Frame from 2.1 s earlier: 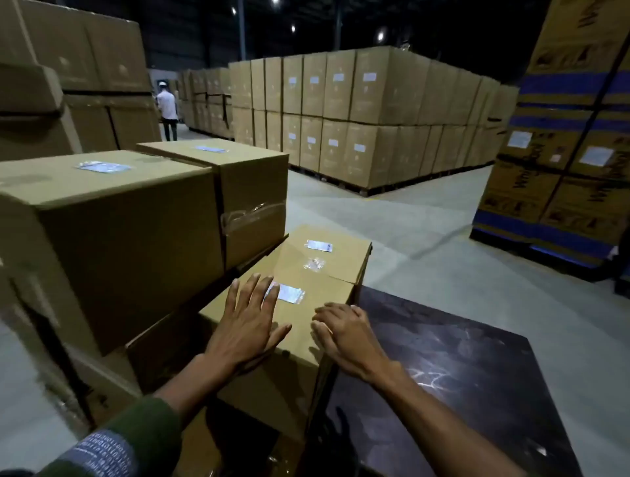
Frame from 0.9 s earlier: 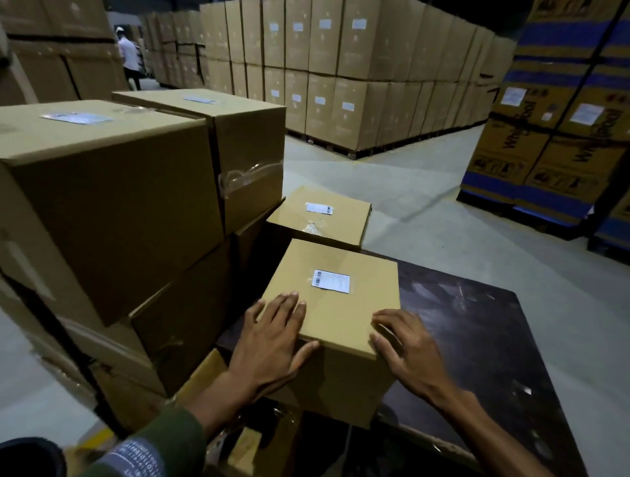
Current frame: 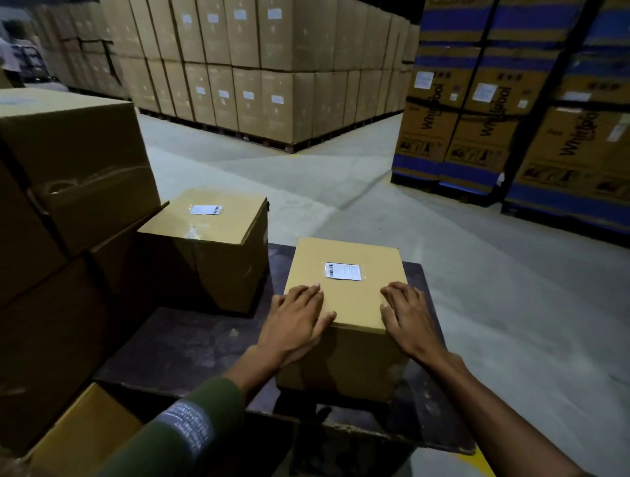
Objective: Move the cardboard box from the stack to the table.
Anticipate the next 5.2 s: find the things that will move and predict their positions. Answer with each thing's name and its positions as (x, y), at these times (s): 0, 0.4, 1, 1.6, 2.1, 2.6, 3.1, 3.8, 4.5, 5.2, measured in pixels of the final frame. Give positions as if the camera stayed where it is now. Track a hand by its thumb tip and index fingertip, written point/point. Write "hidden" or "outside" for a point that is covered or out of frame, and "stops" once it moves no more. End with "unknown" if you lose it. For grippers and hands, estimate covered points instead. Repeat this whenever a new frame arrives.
white barcode label: (344, 271) (344, 271) (340, 278) (343, 269) (335, 253) (331, 255) (331, 256) (332, 269) (45, 436) outside
left hand: (332, 312)/(321, 290) (311, 302)/(302, 273) (308, 316)/(299, 287) (308, 306)/(297, 279) (305, 301)/(296, 292) (305, 309)/(295, 292) (303, 309)/(293, 291) (306, 307)/(295, 288) outside unknown
right hand: (385, 304)/(384, 291) (369, 270)/(371, 263) (341, 284)/(343, 267) (350, 266)/(346, 254) (337, 252)/(335, 259) (335, 253)/(334, 264) (336, 255)/(337, 267) (336, 267)/(336, 276) (72, 421)/(69, 416) outside

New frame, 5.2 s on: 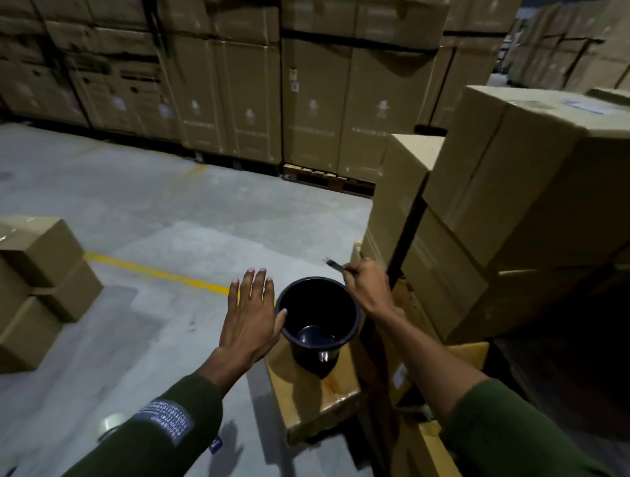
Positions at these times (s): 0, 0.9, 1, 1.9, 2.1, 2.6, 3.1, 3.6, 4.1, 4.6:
left hand: (282, 310)/(264, 288) (414, 352)/(412, 306) (476, 377)/(478, 327) outside outside outside outside outside outside outside
right hand: (349, 273)/(345, 276) (444, 329)/(442, 329) (513, 354)/(508, 350) outside outside unknown

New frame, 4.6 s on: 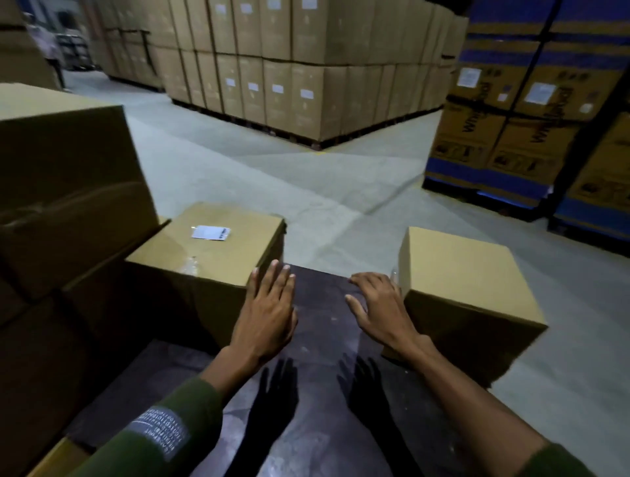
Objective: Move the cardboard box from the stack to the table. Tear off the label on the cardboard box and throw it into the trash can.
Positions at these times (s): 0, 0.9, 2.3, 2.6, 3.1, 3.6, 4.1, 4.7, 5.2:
cardboard box with tape patch: (209, 270) (248, 277) (279, 355) (296, 353) stops
white barcode label: (211, 233) (211, 233) (211, 233) (272, 319) (277, 322) (282, 316) (292, 300) (292, 309) (284, 313)
left hand: (294, 308)/(288, 281) (205, 303)/(191, 263) (205, 424)/(189, 369) (194, 458)/(178, 404) (192, 473)/(175, 415) (200, 443)/(185, 397) (195, 420)/(186, 385) stops
right hand: (349, 295)/(352, 282) (280, 282)/(282, 259) (308, 412)/(315, 383) (259, 363)/(263, 343) (239, 386)/(244, 343) (256, 343)/(248, 333) (264, 319)/(276, 335) (267, 330)/(280, 348) (256, 339)/(269, 353)

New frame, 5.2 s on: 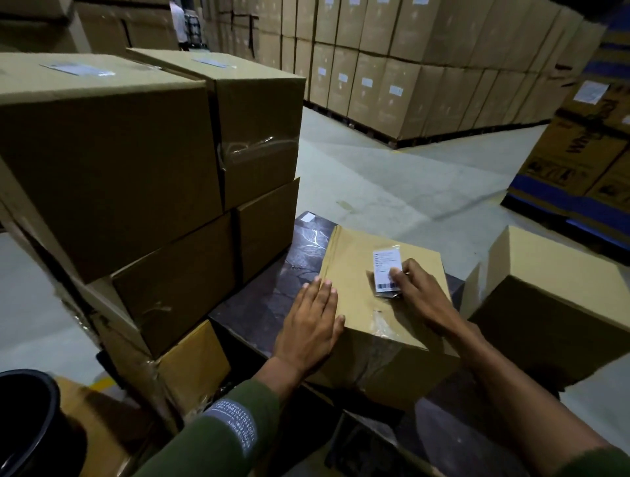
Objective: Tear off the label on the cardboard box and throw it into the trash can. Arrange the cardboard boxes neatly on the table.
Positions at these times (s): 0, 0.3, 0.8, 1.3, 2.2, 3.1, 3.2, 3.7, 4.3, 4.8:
cardboard box with tape patch: (382, 315) (382, 315) (382, 315) (382, 315) (382, 315) (382, 315) (382, 315) (382, 315) (382, 315) (383, 295)
white barcode label: (387, 270) (358, 254) (372, 253) (386, 271) (109, 375) outside outside outside hidden hidden
left hand: (339, 313)/(329, 291) (338, 313)/(329, 291) (339, 314)/(328, 292) (350, 320)/(332, 283) outside outside outside outside (272, 389)/(265, 329) (349, 337)/(353, 286)
right hand: (392, 270)/(398, 284) (365, 252)/(371, 265) (376, 250)/(381, 263) (397, 275)/(389, 278) (81, 407)/(74, 403) outside outside (54, 403)/(57, 399) (337, 345)/(327, 332) (409, 334)/(415, 299)

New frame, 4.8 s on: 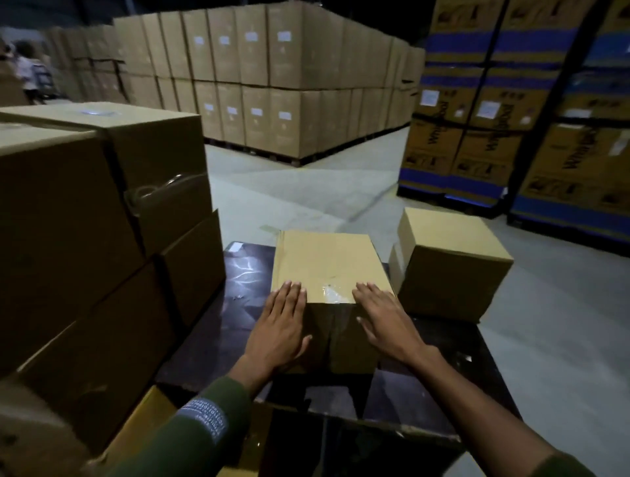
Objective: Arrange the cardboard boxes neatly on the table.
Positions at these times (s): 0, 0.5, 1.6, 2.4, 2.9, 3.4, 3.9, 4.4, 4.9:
small plain cardboard box: (450, 264) (450, 264) (450, 249) (454, 246) (454, 263) stops
cardboard box with tape patch: (328, 295) (343, 268) (357, 246) (365, 240) stops
large labelled cardboard box: (59, 236) (59, 236) (59, 236) (59, 236) (59, 236) (59, 236) (59, 236) (59, 236) outside
left hand: (309, 339)/(299, 292) (316, 282)/(313, 246) (358, 251)/(354, 220) (364, 252)/(362, 222) (379, 236)/(364, 213) (307, 250)/(290, 232) (175, 282)/(150, 271) outside outside
right hand: (358, 316)/(354, 285) (369, 274)/(358, 249) (436, 227)/(435, 225) (437, 236)/(435, 232) (427, 228)/(427, 219) (336, 235)/(331, 229) (234, 252)/(222, 244) (96, 216)/(85, 182) (58, 195)/(32, 122)

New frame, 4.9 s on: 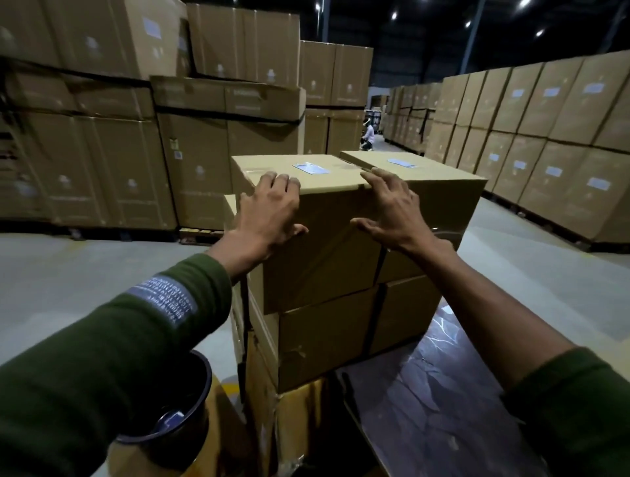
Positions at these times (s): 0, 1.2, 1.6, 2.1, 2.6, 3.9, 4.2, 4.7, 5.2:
large labelled cardboard box: (310, 228) (302, 207) (355, 247) (441, 431) outside (488, 455) (486, 458) (493, 461) (494, 474)
left hand: (306, 231)/(292, 179) (187, 242)/(184, 172) (177, 287)/(175, 197) (314, 456)/(349, 378) outside/(424, 425) (445, 433)/(439, 409) (462, 402)/(462, 381) (454, 406)/(465, 376) (459, 418)/(454, 395)
right hand: (352, 221)/(364, 171) (304, 232)/(303, 172) (318, 329)/(347, 231) outside outside outside outside outside outside

